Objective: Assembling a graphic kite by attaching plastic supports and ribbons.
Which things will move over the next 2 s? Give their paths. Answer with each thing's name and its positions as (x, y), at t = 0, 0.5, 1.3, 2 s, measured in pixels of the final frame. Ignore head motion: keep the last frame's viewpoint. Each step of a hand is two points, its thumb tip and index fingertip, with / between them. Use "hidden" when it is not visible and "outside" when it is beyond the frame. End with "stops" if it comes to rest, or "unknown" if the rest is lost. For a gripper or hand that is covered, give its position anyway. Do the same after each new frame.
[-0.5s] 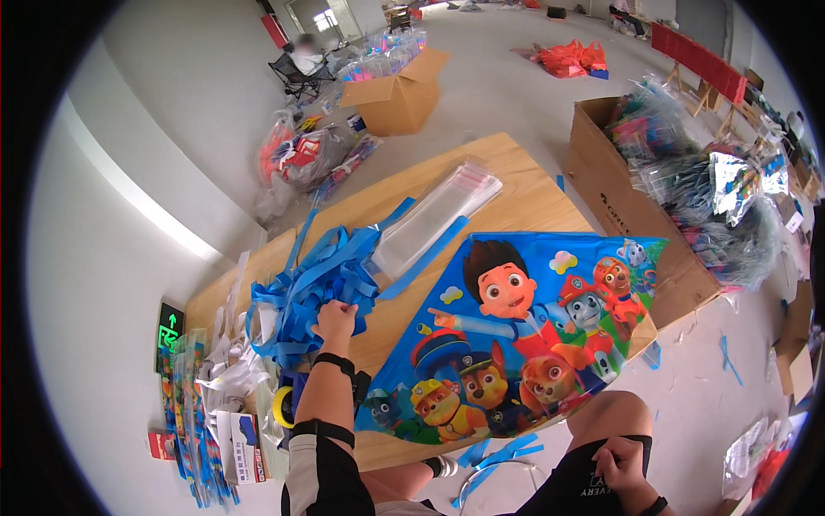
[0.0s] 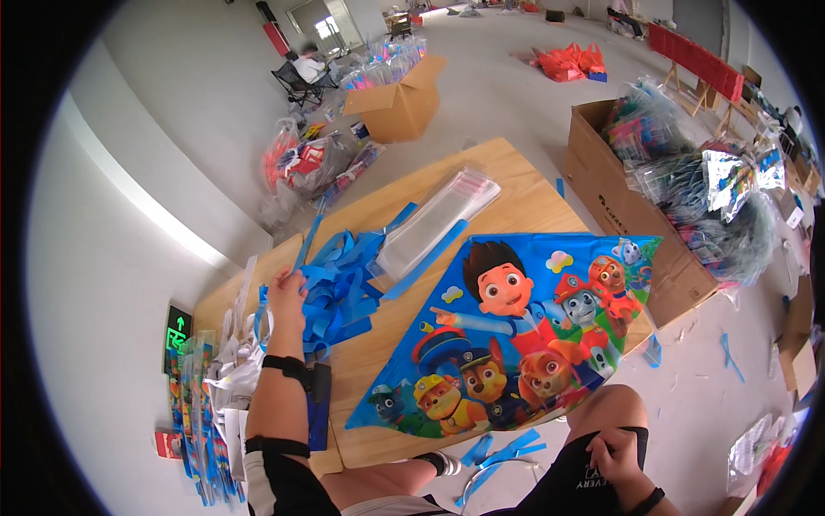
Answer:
blue ribbon strip: (309, 240) (215, 249) outside outside
left hand: (298, 274)/(290, 268) (121, 315)/(113, 299) outside outside
right hand: (598, 440)/(594, 453) (589, 440)/(585, 450) outside outside

